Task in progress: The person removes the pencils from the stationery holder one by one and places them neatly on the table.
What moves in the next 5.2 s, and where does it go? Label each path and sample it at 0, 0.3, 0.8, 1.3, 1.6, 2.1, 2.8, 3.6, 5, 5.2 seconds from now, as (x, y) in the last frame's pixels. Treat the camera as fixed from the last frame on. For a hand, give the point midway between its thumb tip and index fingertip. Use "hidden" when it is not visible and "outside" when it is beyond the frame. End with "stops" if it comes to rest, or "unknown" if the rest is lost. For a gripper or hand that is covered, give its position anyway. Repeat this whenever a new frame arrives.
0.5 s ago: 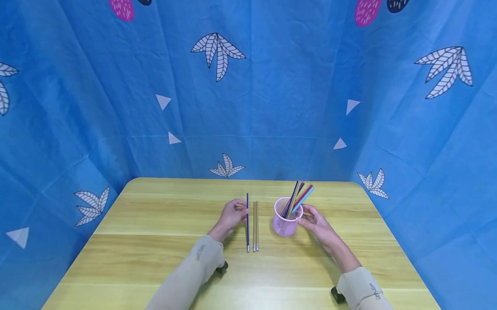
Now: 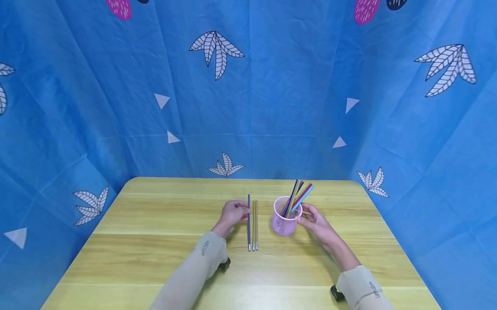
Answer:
left hand: (251, 207) (251, 209) (253, 210) (253, 211) (253, 211) (253, 212) (260, 200) (293, 190) (292, 188) (292, 186)

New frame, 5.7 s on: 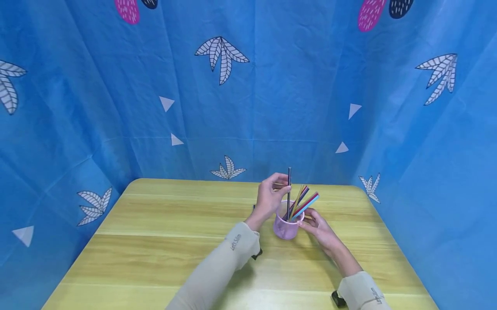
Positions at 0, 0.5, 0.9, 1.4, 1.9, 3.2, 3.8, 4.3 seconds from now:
black striped pencil: (289, 193) (280, 187) (271, 185) (251, 192) (241, 206) (247, 223) (249, 224) (250, 226)
left hand: (292, 182) (281, 174) (272, 171) (252, 178) (242, 191) (249, 208) (251, 209) (253, 210)

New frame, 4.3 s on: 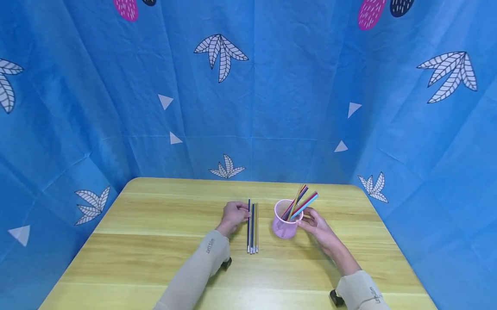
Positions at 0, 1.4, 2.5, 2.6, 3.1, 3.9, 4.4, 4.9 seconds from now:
left hand: (252, 210) (253, 213) (253, 211) (253, 210) (276, 199) (308, 205) stops

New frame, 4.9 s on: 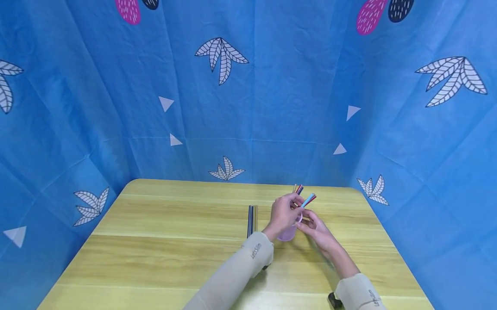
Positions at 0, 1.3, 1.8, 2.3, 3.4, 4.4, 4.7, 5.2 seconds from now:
light blue pencil: (304, 205) (298, 198) (285, 193) (260, 189) (240, 200) (242, 219) (243, 222) (244, 225)
left hand: (305, 205) (301, 190) (287, 184) (261, 180) (241, 188) (245, 206) (245, 209) (246, 211)

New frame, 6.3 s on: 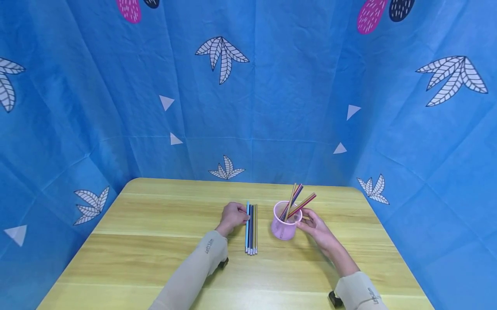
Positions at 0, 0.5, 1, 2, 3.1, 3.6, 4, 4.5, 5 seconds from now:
red pencil: (301, 207) (301, 207) (301, 207) (301, 207) (304, 204) (304, 202) (301, 201) (298, 200) (294, 197)
left hand: (250, 214) (250, 215) (251, 214) (296, 201) (306, 200) (305, 199) (304, 198) (302, 194) (298, 186)

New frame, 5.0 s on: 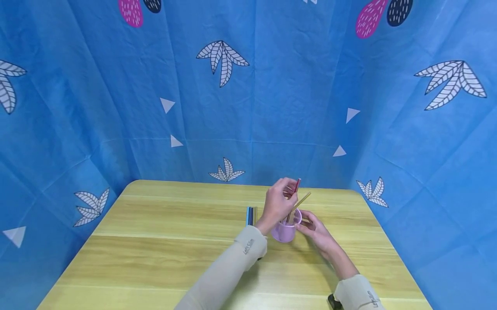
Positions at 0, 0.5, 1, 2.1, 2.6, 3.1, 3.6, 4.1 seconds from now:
red pencil: (294, 199) (290, 199) (283, 195) (241, 202) (235, 212) (236, 221) (240, 225) (242, 225)
left hand: (297, 189) (294, 185) (284, 180) (240, 183) (236, 192) (237, 201) (242, 206) (245, 206)

